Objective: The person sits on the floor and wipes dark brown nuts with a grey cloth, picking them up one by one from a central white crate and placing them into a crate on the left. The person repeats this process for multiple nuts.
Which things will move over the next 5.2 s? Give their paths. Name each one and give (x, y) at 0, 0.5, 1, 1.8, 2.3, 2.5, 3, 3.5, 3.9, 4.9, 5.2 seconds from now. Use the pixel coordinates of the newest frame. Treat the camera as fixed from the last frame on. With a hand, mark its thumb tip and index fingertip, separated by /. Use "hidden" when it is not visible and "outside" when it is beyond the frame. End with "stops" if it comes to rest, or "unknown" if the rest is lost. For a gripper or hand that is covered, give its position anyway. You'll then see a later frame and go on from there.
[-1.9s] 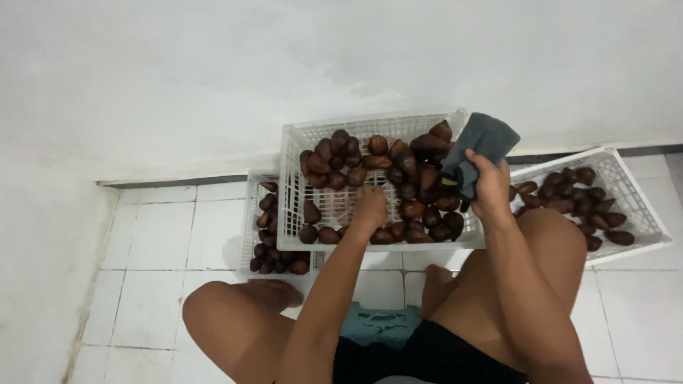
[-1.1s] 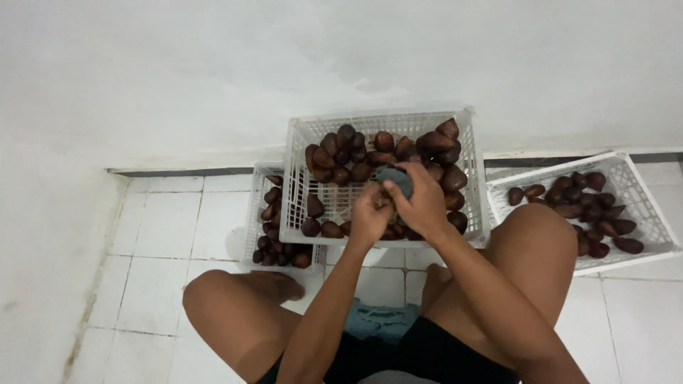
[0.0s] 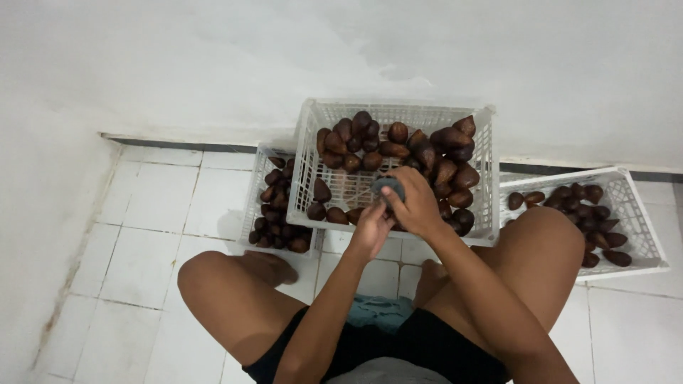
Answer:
grey cloth: (387, 189) (414, 179) (401, 187) (408, 187) (397, 196) (408, 186) (390, 196) (426, 179) (398, 193) (413, 182) (389, 197)
dark brown teardrop-shaped nut: hidden (397, 203) (395, 212) (397, 215) (394, 219) (399, 214) (382, 211) (394, 204) (389, 215) (394, 206) (382, 214)
left hand: (383, 198)/(395, 194) (392, 200)/(393, 195) (408, 217)/(407, 204) (407, 217)/(402, 209) (404, 210)/(407, 206) (410, 224)/(405, 207) (396, 209)/(393, 198) (396, 207)/(390, 197) (398, 213)/(397, 208) (390, 211)/(385, 201) (389, 211)/(388, 205)
right hand: (383, 187)/(383, 175) (427, 156)/(419, 178) (405, 167)/(408, 193) (417, 165)/(419, 189) (395, 185)/(404, 195) (415, 168)/(417, 190) (393, 184)/(395, 185) (455, 160)/(439, 177) (396, 177)/(404, 194) (433, 158)/(424, 183) (386, 181)/(389, 188)

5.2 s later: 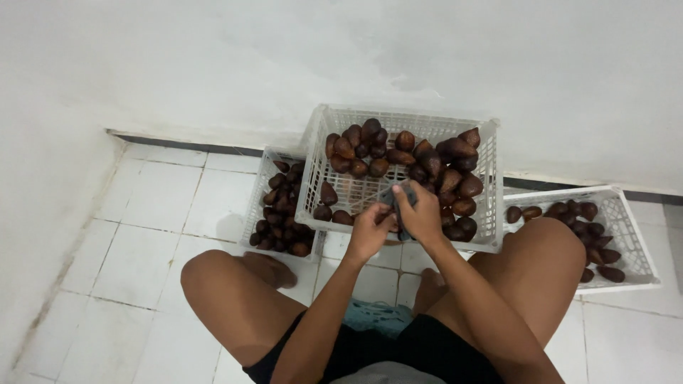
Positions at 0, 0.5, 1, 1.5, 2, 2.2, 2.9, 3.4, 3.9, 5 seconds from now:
grey cloth: (397, 201) (431, 191) (422, 208) (388, 222) (296, 211) (267, 224) (305, 229) (312, 235) (312, 246) (374, 222)
dark brown teardrop-shaped nut: (388, 218) (392, 209) (385, 208) (356, 213) (269, 201) (241, 221) hidden hidden hidden hidden
left hand: (396, 214)/(395, 209) (389, 214)/(384, 202) (383, 215)/(377, 202) (345, 210)/(345, 206) (239, 190)/(242, 187) (196, 179)/(205, 175) (180, 180)/(178, 171) (197, 183)/(192, 172) (206, 189)/(202, 179) (317, 226)/(313, 200)
right hand: (395, 184)/(397, 192) (452, 162)/(440, 186) (393, 203)/(401, 184) (363, 218)/(364, 197) (273, 202)/(281, 200) (245, 225)/(250, 206) (303, 232)/(308, 231) (315, 239)/(318, 237) (299, 243)/(316, 229) (373, 211)/(377, 210)

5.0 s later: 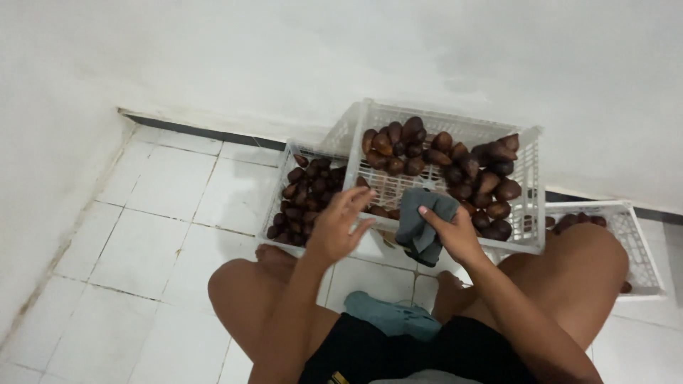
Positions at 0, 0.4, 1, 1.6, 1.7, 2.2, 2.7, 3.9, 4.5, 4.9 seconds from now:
grey cloth: (422, 220) (440, 222) (427, 199) (449, 203) (459, 198) (493, 194) (493, 197) (502, 190) (426, 203) (445, 191)
reddish-brown teardrop-shaped nut: (377, 211) (377, 211) (377, 211) (377, 211) (377, 211) hidden hidden (411, 185) (410, 212) (430, 213)
left hand: (374, 218)/(374, 192) (438, 249)/(437, 209) (435, 216)/(413, 184) (441, 221)/(436, 188) (435, 220)/(434, 196) (415, 218)/(404, 203) (414, 217)/(408, 205) (415, 195)/(398, 186) (423, 212)/(418, 197) (434, 224)/(436, 205)
right hand: (422, 209)/(423, 208) (448, 202)/(441, 203) (451, 208)/(446, 198) (446, 203)/(449, 202) (455, 198)/(458, 197) (495, 206)/(504, 186) (494, 210)/(502, 190) (501, 201)/(514, 179) (418, 212)/(426, 182) (437, 184)/(443, 200)

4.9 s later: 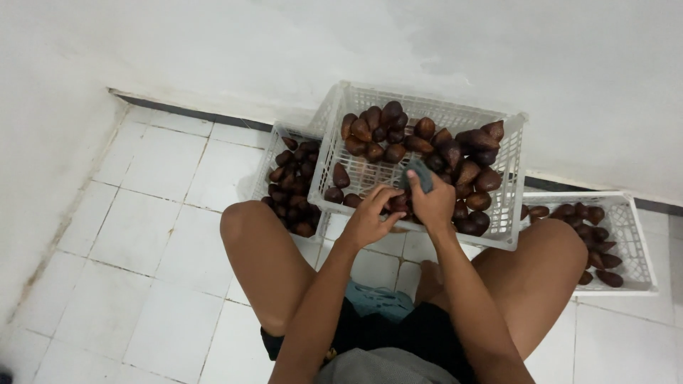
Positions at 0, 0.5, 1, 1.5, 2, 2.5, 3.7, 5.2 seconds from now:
grey cloth: (417, 177) (442, 171) (438, 170) (435, 172) (434, 171) (417, 180) (406, 181) (384, 186)
reddish-brown teardrop-shaped nut: (398, 201) (377, 174) (377, 176) (370, 180) (369, 177) (375, 180) (382, 189) (373, 195)
left hand: (402, 212)/(404, 193) (382, 188)/(370, 173) (382, 190)/(370, 174) (367, 188)/(366, 168) (375, 176)/(368, 163) (372, 183)/(369, 168) (383, 193)/(385, 175) (385, 194)/(384, 183)
right hand: (409, 170)/(416, 187) (448, 168)/(447, 164) (444, 168)/(442, 163) (441, 169)/(436, 167) (441, 170)/(438, 166) (411, 180)/(421, 158) (414, 174)/(409, 191) (383, 190)/(384, 166)

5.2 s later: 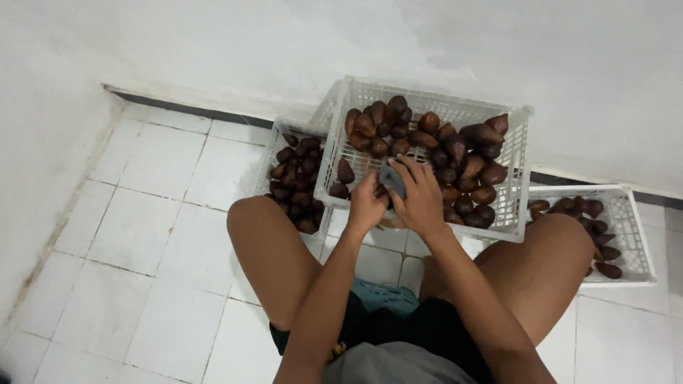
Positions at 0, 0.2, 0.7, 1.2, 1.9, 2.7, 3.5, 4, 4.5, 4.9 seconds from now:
grey cloth: (392, 180) (402, 162) (387, 177) (404, 170) (394, 170) (415, 183) (427, 183) stops
reddish-brown teardrop-shaped nut: (381, 189) (390, 187) (390, 187) (391, 187) (384, 189) (392, 173) (410, 172) stops
left hand: (391, 189)/(391, 177) (395, 190)/(394, 180) (382, 180)/(378, 175) (394, 189)/(389, 186) (389, 190)/(388, 186) (388, 184)/(383, 165) (390, 182)/(391, 179) stops
right hand: (390, 184)/(391, 160) (399, 160)/(401, 174) (383, 186)/(386, 161) (405, 146)/(411, 151) (384, 167)/(389, 165) (416, 168)/(412, 167) (409, 170)/(421, 173) (408, 171)/(420, 169) stops

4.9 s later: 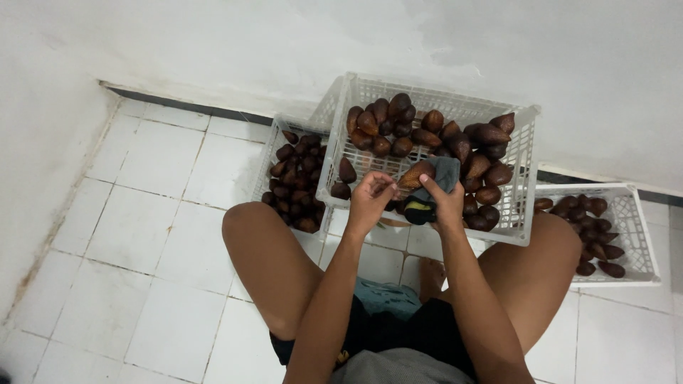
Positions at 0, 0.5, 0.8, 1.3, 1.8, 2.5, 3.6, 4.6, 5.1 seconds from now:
grey cloth: (435, 187) (434, 187) (423, 188) (425, 188) (414, 193) (422, 190) (424, 194) (423, 193) (417, 190)
reddish-brown teardrop-shaped nut: (417, 175) (415, 175) (402, 178) (399, 176) (389, 174) (395, 178) (397, 189) (399, 183) (397, 191)
left hand: (394, 187)/(391, 183) (395, 185)/(392, 181) (404, 184)/(399, 173) (394, 183)/(393, 172) (396, 183)/(388, 170) (393, 188)/(395, 174) (402, 193)/(404, 172) (400, 186)/(404, 179) (409, 199)/(402, 188)
right hand: (415, 171)/(427, 168) (413, 176)/(425, 174) (408, 179)/(416, 176) (420, 171)/(417, 176) (412, 178)/(407, 176) (422, 176)/(418, 181) (417, 182)/(421, 181) (425, 181)/(426, 174) (411, 180)/(410, 179)

